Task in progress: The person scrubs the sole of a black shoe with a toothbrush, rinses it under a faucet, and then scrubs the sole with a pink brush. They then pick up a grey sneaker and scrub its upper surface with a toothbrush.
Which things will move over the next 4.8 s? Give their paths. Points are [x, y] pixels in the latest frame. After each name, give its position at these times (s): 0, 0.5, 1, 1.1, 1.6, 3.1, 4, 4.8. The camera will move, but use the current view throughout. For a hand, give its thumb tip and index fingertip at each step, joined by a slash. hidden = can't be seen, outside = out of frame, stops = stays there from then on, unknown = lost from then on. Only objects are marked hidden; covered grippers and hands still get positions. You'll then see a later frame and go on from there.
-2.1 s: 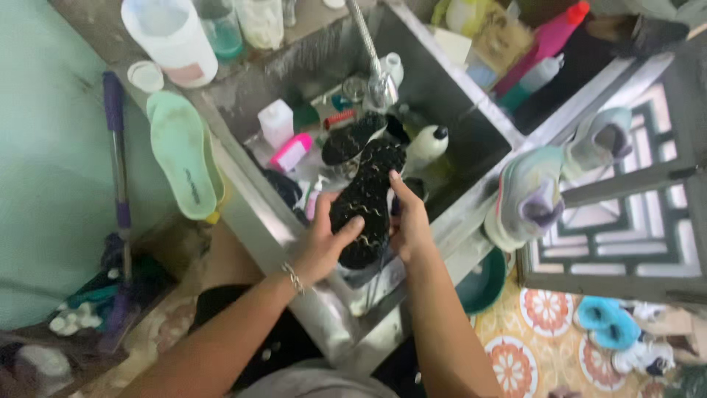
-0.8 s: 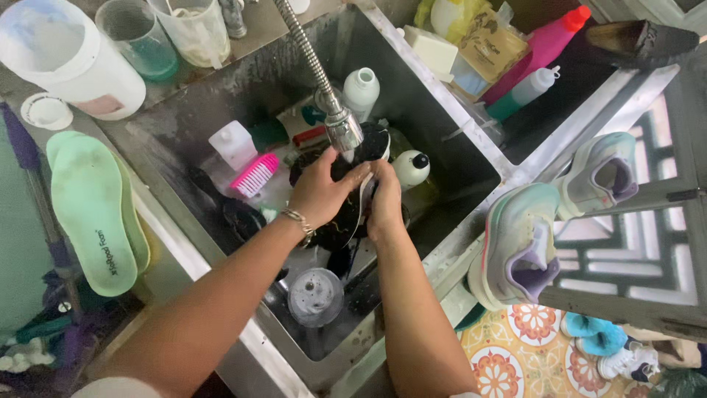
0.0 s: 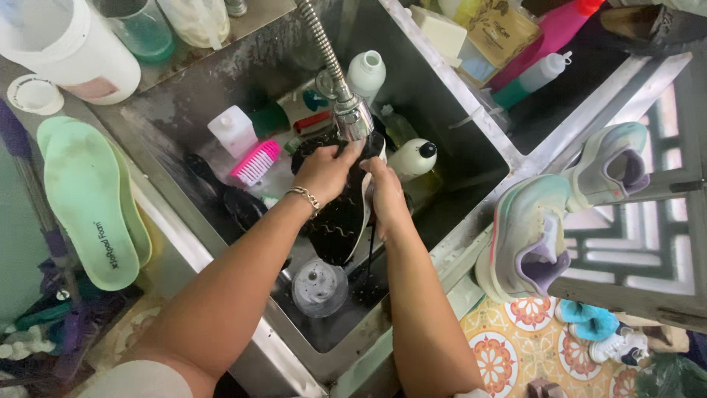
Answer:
grey sneaker with black sole: [346, 205] [356, 200] [364, 175] [368, 173] [385, 167] [295, 288] [303, 301] [310, 308]
thin blue-handled pick tool: hidden hidden hidden hidden hidden [366, 339] [384, 329] [379, 319]
left hand: [365, 137]/[348, 156] [351, 155]/[354, 133] [300, 64]/[303, 47] [293, 44]/[292, 36] [300, 31]/[299, 28] [301, 317]/[268, 270] [304, 336]/[287, 283] [311, 341]/[298, 289]
right hand: [363, 159]/[375, 162] [354, 134]/[373, 145] [396, 141]/[390, 142] [402, 141]/[399, 152] [430, 139]/[404, 143] [318, 323]/[329, 316] [304, 312]/[318, 326] [309, 314]/[321, 320]

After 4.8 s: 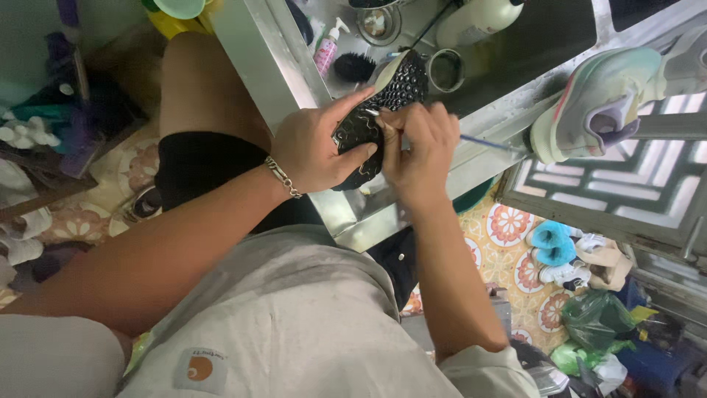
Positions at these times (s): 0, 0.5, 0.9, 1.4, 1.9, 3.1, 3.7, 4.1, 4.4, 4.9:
grey sneaker with black sole: [378, 113] [371, 118] [372, 120] [381, 118] [369, 124] [377, 123] [366, 144] stops
thin blue-handled pick tool: [451, 134] [440, 119] [424, 139] [437, 144] [421, 134] [443, 150] [444, 122] [445, 126] [445, 127] [442, 115]
left hand: [370, 147]/[371, 89] [367, 152]/[369, 96] [371, 152]/[373, 97] [370, 152]/[375, 98] [375, 149]/[369, 112] [371, 152]/[376, 95] [363, 158]/[380, 111] [369, 159]/[383, 109] [370, 158]/[381, 109] [367, 161]/[376, 111]
right hand: [378, 116]/[387, 127] [373, 111]/[377, 119] [392, 99]/[394, 104] [385, 118]/[387, 125] [372, 104]/[379, 113] [395, 122]/[398, 138] [382, 138]/[386, 146] [399, 128]/[402, 132] [385, 132]/[390, 135] [378, 131]/[387, 142]

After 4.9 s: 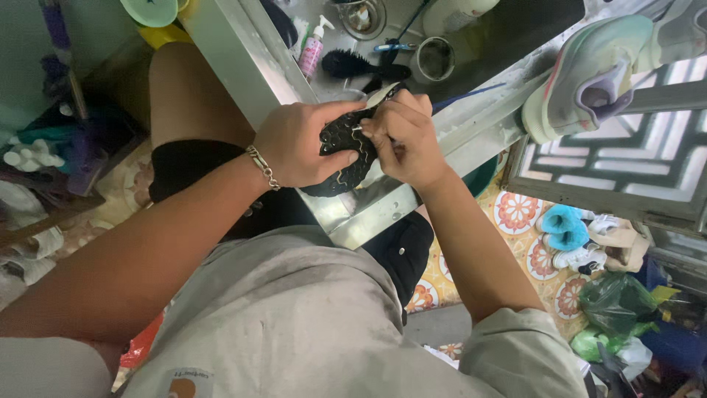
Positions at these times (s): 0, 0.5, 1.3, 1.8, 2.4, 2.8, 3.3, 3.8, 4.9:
grey sneaker with black sole: [348, 138] [359, 136] [355, 139] [359, 125] [376, 79] [393, 91] [291, 70] [255, 134] [284, 158]
thin blue-handled pick tool: [433, 106] [463, 126] [432, 117] [461, 116] [477, 161] [490, 136] [414, 17] stops
left hand: [353, 157]/[359, 106] [353, 160]/[362, 107] [353, 157]/[364, 107] [353, 154]/[356, 95] [314, 110]/[350, 103] [344, 133]/[348, 56] [266, 89]/[260, 57] [228, 137]/[239, 118] [253, 190]/[266, 132]
right hand: [360, 125]/[372, 137] [413, 111]/[410, 109] [371, 138]/[380, 143] [437, 104]/[434, 97] [480, 135]/[492, 140] [491, 105]/[518, 74] [561, 39]/outside [320, 49]/[325, 46] [366, 153]/[369, 120]

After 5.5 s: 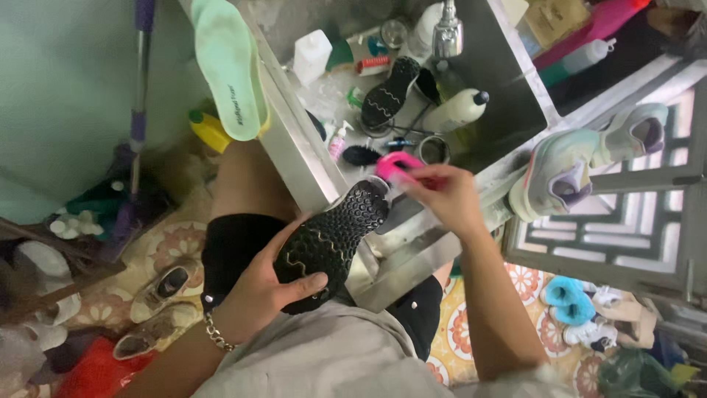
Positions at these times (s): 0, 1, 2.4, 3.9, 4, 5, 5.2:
grey sneaker with black sole: [331, 238] [370, 244] [380, 229] [352, 257] [353, 251] [371, 237] [370, 238]
pink scrub brush: [402, 169] [416, 220] [365, 265] [391, 246] [366, 258] [379, 264] [378, 261]
left hand: [325, 277]/[313, 215] [387, 264]/[366, 218] [382, 285]/[362, 216] [353, 284]/[342, 243] [353, 284]/[342, 243] [368, 284]/[351, 210] [363, 283]/[349, 210]
right hand: [404, 188]/[410, 183] [404, 240]/[427, 214] [387, 251]/[405, 225] [406, 241]/[424, 217] [395, 245]/[413, 219] [382, 273]/[396, 243] [374, 280]/[389, 250]

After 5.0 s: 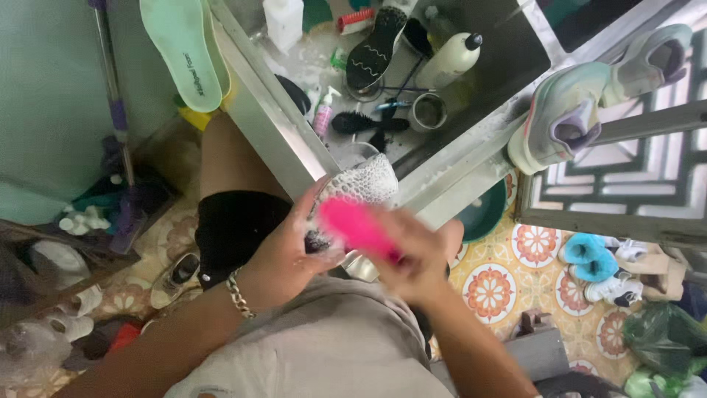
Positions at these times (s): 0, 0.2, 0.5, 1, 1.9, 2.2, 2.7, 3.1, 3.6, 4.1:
grey sneaker with black sole: [349, 201] [349, 202] [345, 206] [338, 210] [339, 210] [339, 213] [329, 198] [323, 197] [320, 189] [334, 186]
pink scrub brush: [359, 228] [358, 225] [365, 215] [393, 193] [397, 191] [401, 187] [431, 158] [409, 152] [370, 202] [392, 103]
left hand: [349, 250]/[327, 174] [344, 249]/[326, 175] [341, 249]/[323, 178] [337, 248]/[320, 181] [328, 256]/[321, 185] [326, 264]/[325, 188] [254, 207]/[302, 224] [308, 231]/[289, 214] [324, 237]/[318, 195] [297, 208]/[315, 195]
right hand: [362, 238]/[372, 204] [354, 245]/[365, 212] [356, 236]/[375, 194] [376, 218]/[392, 187] [379, 223]/[399, 192] [385, 203]/[405, 177] [438, 169]/[442, 146] [400, 171]/[415, 137] [351, 226]/[386, 184] [389, 159]/[424, 123]

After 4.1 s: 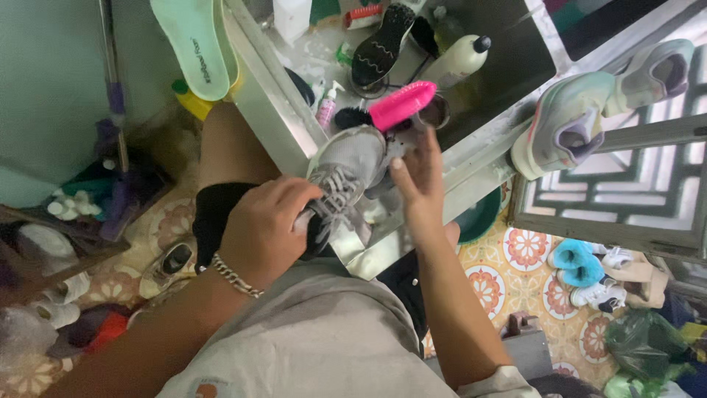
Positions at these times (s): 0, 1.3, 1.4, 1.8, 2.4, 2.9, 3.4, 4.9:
grey sneaker with black sole: [340, 186] hidden hidden [309, 159] [311, 136] [314, 138] [298, 125] [307, 117]
pink scrub brush: [401, 105] [380, 82] stops
blue and white toothbrush: hidden hidden hidden [363, 64] outside outside [389, 97] [387, 101]
right hand: [395, 161]/[431, 127] [379, 110]/[378, 114] [377, 112]/[377, 113] [368, 55]/[360, 46] outside outside [406, 83]/[423, 93] [402, 103]/[416, 115]

